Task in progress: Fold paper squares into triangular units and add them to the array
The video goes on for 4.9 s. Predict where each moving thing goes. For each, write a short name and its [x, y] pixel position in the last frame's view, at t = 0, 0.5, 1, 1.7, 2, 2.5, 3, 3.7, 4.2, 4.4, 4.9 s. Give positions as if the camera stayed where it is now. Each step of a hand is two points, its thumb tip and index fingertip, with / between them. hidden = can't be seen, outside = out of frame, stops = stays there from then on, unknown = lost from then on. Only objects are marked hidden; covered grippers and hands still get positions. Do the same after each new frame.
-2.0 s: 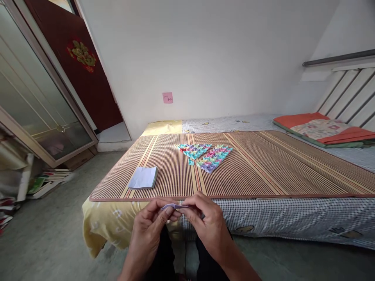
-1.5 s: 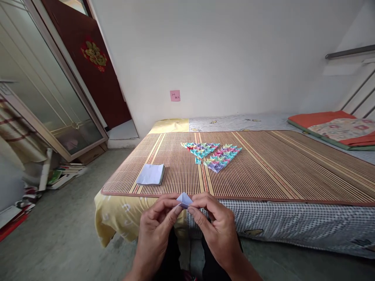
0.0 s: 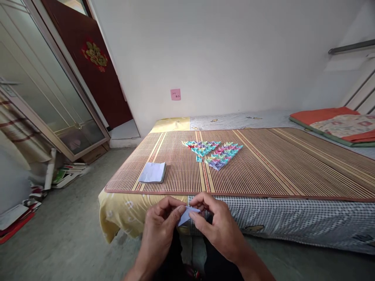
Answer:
lavender origami paper: [187, 215] [187, 217] [188, 213] [187, 203] [187, 203] [191, 210] [188, 207] [193, 204] [189, 202] stops
left hand: [189, 205]/[187, 211] [194, 211]/[186, 216] [191, 205]/[187, 215] [196, 206]/[194, 218] [194, 204]/[196, 221] [192, 202]/[189, 212] [186, 199]/[185, 209] [188, 197]/[188, 201] [189, 203]/[182, 204] [186, 203]/[184, 203] [188, 202]/[187, 202]
right hand: [192, 212]/[191, 213] [193, 210]/[196, 220] [194, 206]/[201, 219] [192, 198]/[197, 211] [192, 201]/[198, 215] [191, 208]/[203, 222] [189, 207]/[194, 213] [196, 202]/[191, 199] [196, 201]/[187, 200] [196, 203]/[187, 203] [196, 202]/[192, 206]

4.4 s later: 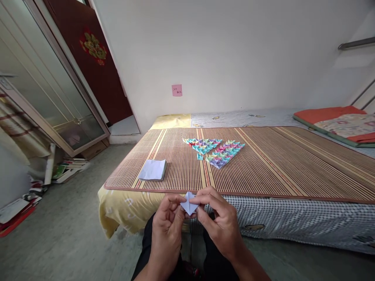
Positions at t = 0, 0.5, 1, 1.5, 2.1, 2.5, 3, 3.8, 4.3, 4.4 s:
left hand: [188, 203]/[186, 203] [190, 202]/[189, 202] [189, 201]/[184, 198] [193, 201]/[193, 205] [189, 198]/[187, 202] [192, 202]/[189, 207] [192, 202]/[192, 201] [188, 202]/[185, 205] [190, 201]/[193, 211] [191, 203]/[194, 213]
right hand: [198, 204]/[189, 204] [198, 202]/[194, 207] [199, 203]/[200, 211] [197, 204]/[200, 212] [191, 208]/[194, 210] [198, 205]/[201, 213] [200, 202]/[195, 203] [197, 203]/[197, 209] [193, 204]/[192, 203] [192, 203]/[192, 209]

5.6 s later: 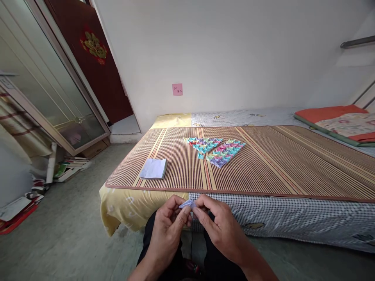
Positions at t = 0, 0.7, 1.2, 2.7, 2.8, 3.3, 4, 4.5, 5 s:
lavender origami paper: [188, 205] [191, 204] [192, 207] [195, 204] [194, 205] [195, 204] [195, 200] [192, 203] [193, 208]
left hand: [191, 205]/[190, 213] [186, 202]/[186, 200] [190, 208]/[186, 209] [181, 200]/[189, 195] [186, 199]/[194, 193] [194, 202]/[199, 192] [191, 199]/[194, 191] [183, 187]/[202, 190] [190, 188]/[202, 198]
right hand: [193, 208]/[195, 221] [197, 205]/[195, 213] [199, 207]/[195, 213] [212, 202]/[204, 204] [207, 203]/[200, 204] [198, 206]/[194, 208] [202, 199]/[196, 198] [198, 202]/[193, 203] [197, 201]/[192, 206]

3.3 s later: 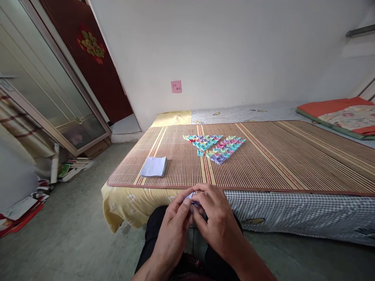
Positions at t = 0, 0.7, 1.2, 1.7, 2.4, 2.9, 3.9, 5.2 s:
lavender origami paper: [193, 201] [193, 197] [190, 199] [191, 204] [193, 200] [192, 207] [192, 208] [195, 213]
left hand: [192, 198]/[197, 189] [188, 195]/[192, 188] [181, 184]/[200, 187] [188, 185]/[200, 194] [184, 184]/[196, 186] [185, 193]/[194, 191] [193, 195]/[199, 188] [191, 200]/[198, 205]
right hand: [196, 202]/[191, 205] [200, 196]/[194, 194] [196, 198]/[191, 200] [195, 198]/[190, 202] [203, 195]/[198, 195] [201, 191]/[195, 195] [197, 202]/[191, 208] [198, 201]/[197, 211]

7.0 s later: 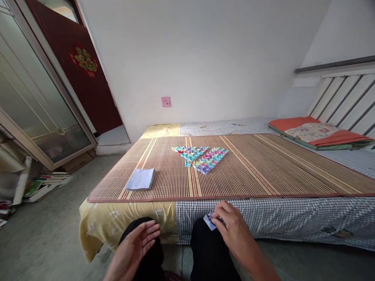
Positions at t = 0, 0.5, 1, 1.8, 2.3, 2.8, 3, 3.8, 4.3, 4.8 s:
lavender origami paper: [210, 222] [186, 213] [178, 181] [176, 176] [176, 169] [175, 164] [173, 155] [173, 152] [171, 151] hidden
left hand: [148, 224]/[154, 222] [144, 232]/[143, 218] [162, 189]/[161, 187] [171, 176]/[174, 171] [177, 172]/[177, 176] [173, 162]/[174, 162] [175, 153]/[173, 151] [175, 149]/[173, 147] [169, 149]/[167, 149] unknown
right hand: [215, 215]/[214, 222] [193, 209]/[191, 213] [183, 178]/[181, 181] [181, 170]/[180, 170] [175, 172]/[175, 174] [176, 172]/[174, 175] [177, 174]/[176, 177] [177, 177]/[176, 179] [177, 179]/[176, 181] [177, 182]/[176, 182]

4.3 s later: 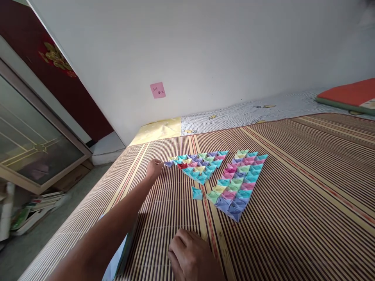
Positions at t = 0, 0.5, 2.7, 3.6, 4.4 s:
teal origami unit: [197, 194] [197, 194] [173, 167] stops
right hand: [176, 243]/[173, 257] [178, 248]/[174, 256] [174, 268]/[172, 265] [175, 267]/[172, 265] [177, 268]/[173, 267]

